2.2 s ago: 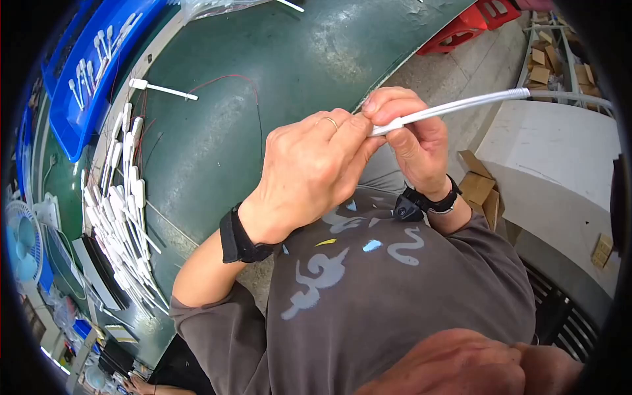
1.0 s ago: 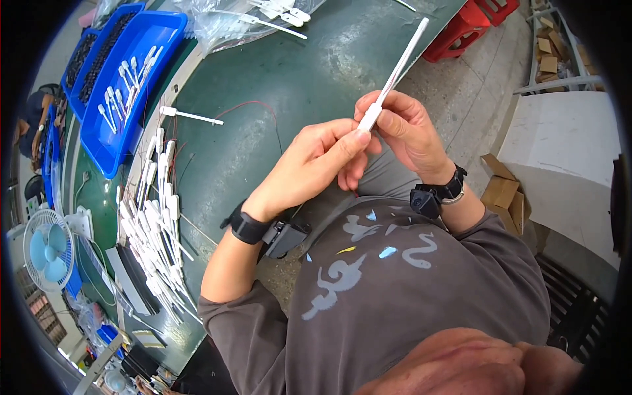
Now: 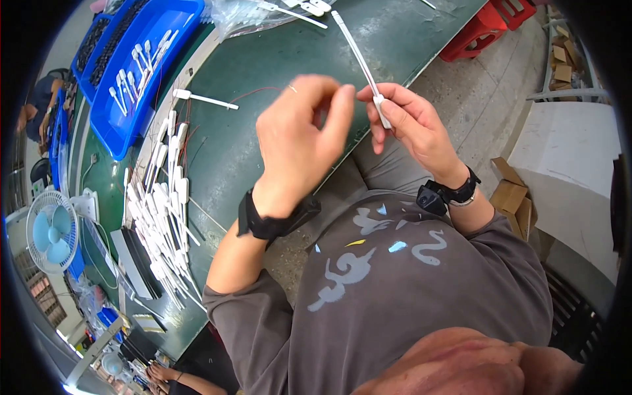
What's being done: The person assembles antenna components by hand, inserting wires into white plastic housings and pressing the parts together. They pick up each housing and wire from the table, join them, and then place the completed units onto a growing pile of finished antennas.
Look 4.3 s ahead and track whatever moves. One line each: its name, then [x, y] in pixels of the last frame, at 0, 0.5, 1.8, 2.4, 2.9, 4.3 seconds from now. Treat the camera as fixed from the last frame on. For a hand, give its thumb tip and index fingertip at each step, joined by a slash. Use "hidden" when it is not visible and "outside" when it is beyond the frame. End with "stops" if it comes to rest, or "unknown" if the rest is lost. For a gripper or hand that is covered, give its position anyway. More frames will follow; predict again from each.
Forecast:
white plastic antenna with wire: [363, 67] [348, 84] [358, 106] [351, 106] [355, 105] [327, 106]
left hand: [357, 103]/[343, 99] [357, 102]/[360, 99] [358, 110]/[366, 94] [350, 93]/[348, 110] [352, 86]/[356, 103] [354, 113]/[349, 97]
right hand: [386, 106]/[359, 97] [375, 116]/[351, 109] [378, 113]/[371, 136] [371, 110]/[358, 135] [372, 109]/[371, 132] [401, 121]/[394, 98]

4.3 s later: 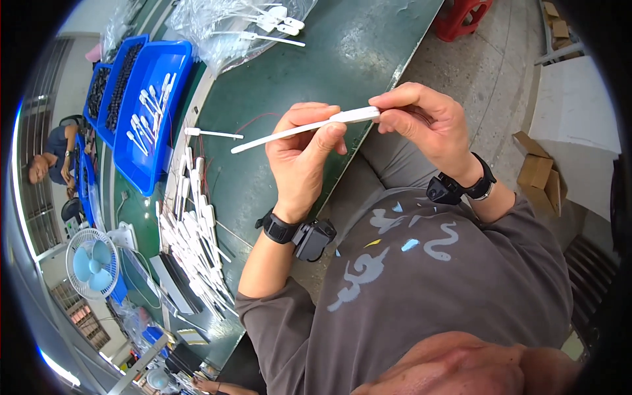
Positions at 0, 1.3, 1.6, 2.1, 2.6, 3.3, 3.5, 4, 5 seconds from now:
white plastic antenna with wire: [311, 126] [386, 142] [365, 116] [359, 150] [372, 127] [373, 82] [373, 75] [364, 91] hidden
left hand: [337, 127]/[331, 113] [381, 149]/[374, 130] [362, 128]/[359, 109] [365, 129]/[381, 128] [374, 139]/[365, 125] [346, 120]/[345, 112] [345, 117]/[357, 121] [342, 130]/[338, 114] [215, 146]/[212, 154]
right hand: [385, 124]/[374, 104] [391, 150]/[385, 127] [376, 126]/[367, 102] [383, 116]/[362, 111] [379, 130]/[362, 118] [421, 56]/[393, 50] [412, 53]/[382, 45] [388, 67]/[366, 62] unknown

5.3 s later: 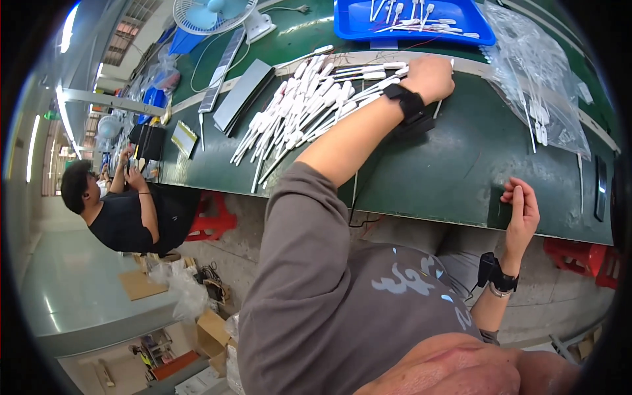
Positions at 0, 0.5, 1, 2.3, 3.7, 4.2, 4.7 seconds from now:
open white plastic antenna housing: [441, 98] [342, 95] [485, 158] [499, 188] stops
thin red and black wire: [490, 151] [490, 151] [490, 151] [506, 189] [519, 196] stops
left hand: [447, 82]/[434, 78] [347, 85]/[343, 96] [488, 158]/[476, 164] [508, 179]/[505, 182] [497, 195]/[490, 196] stops
right hand: [518, 188]/[512, 178] [516, 189]/[510, 179] [528, 187]/[519, 168] [512, 196]/[511, 192] [521, 203]/[525, 202] [519, 204]/[521, 198] [521, 202]/[524, 196]

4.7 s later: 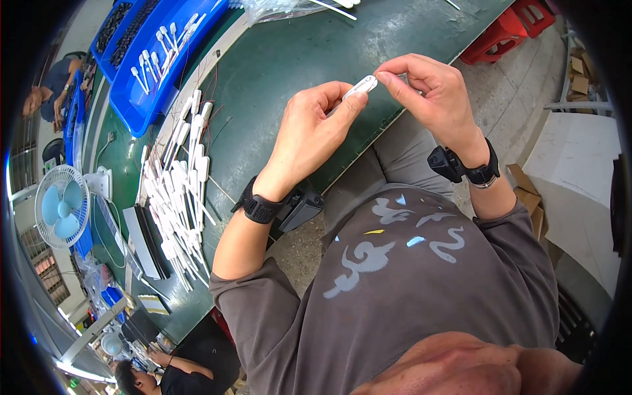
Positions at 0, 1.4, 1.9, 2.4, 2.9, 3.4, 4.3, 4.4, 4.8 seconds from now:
open white plastic antenna housing: [349, 95] [344, 95] [347, 100] [351, 97] [297, 98] [298, 84] [334, 79] stops
thin red and black wire: [379, 77] [374, 79] [372, 82] [360, 94] [323, 138] [334, 130] [339, 67] [342, 72] [331, 90]
left hand: [363, 98]/[357, 104] [356, 99]/[354, 106] [362, 102]/[359, 110] [355, 96]/[359, 104] [273, 45]/[297, 44] [272, 41]/[293, 36] [296, 61]/[307, 61] stops
right hand: [386, 77]/[382, 69] [383, 83]/[378, 75] [379, 87]/[373, 84] [373, 93]/[367, 88] [354, 108]/[337, 92] [344, 119]/[336, 121] [382, 89]/[385, 87] [383, 89]/[385, 88] [382, 95]/[382, 93]

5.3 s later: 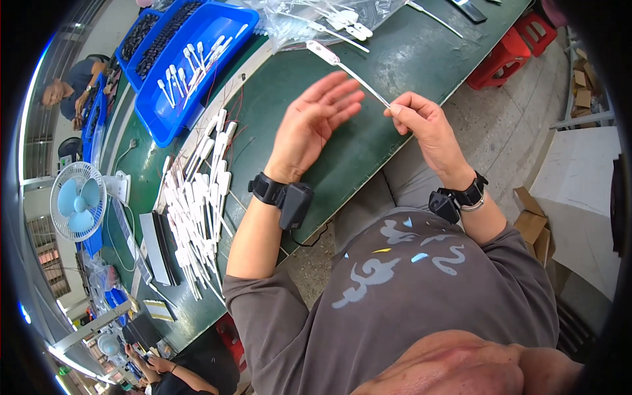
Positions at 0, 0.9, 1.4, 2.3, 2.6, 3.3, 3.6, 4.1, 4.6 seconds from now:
open white plastic antenna housing: [354, 75] [336, 104] [365, 142] [358, 132] [356, 128] [364, 114] [367, 117] [369, 120] [370, 122]
thin red and black wire: [361, 85] [320, 90] [339, 110] [399, 90] [400, 88] [389, 99] [398, 110] stops
left hand: [331, 91]/[343, 74] [337, 91]/[347, 91] [376, 134]/[377, 145] [367, 121]/[376, 130] [365, 121]/[374, 133] [363, 121]/[369, 136] [360, 124]/[366, 141] [362, 127]/[366, 146] [372, 129]/[371, 144]
right hand: [392, 110]/[387, 117] [363, 146]/[365, 145] [360, 109]/[356, 99] [390, 101]/[388, 96] [389, 102]/[391, 97] [385, 106]/[384, 96] [377, 122]/[365, 96] [378, 127]/[362, 102] [380, 128]/[365, 107]

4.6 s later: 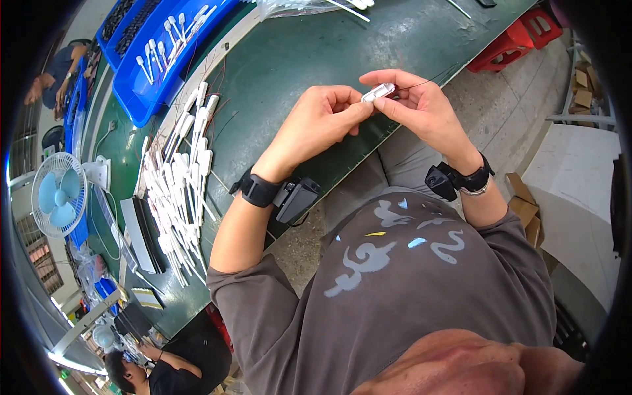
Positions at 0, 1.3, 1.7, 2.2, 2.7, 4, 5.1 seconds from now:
open white plastic antenna housing: [369, 97] [366, 98] [363, 101] [364, 101] [357, 106] [353, 106] [362, 99]
thin red and black wire: [405, 90] [405, 91] [405, 90] [398, 91] [392, 99] [394, 96] [372, 99]
left hand: [372, 104]/[369, 120] [370, 106]/[355, 121] [369, 107]/[354, 117] [369, 107]/[354, 118] [372, 105]/[363, 106] [368, 107]/[367, 99] [363, 100]/[363, 104]
right hand: [380, 104]/[364, 80] [396, 96]/[387, 91] [392, 96]/[388, 99] [391, 94]/[390, 106] [382, 102]/[386, 111] [390, 102]/[389, 97] [392, 104]/[385, 97]

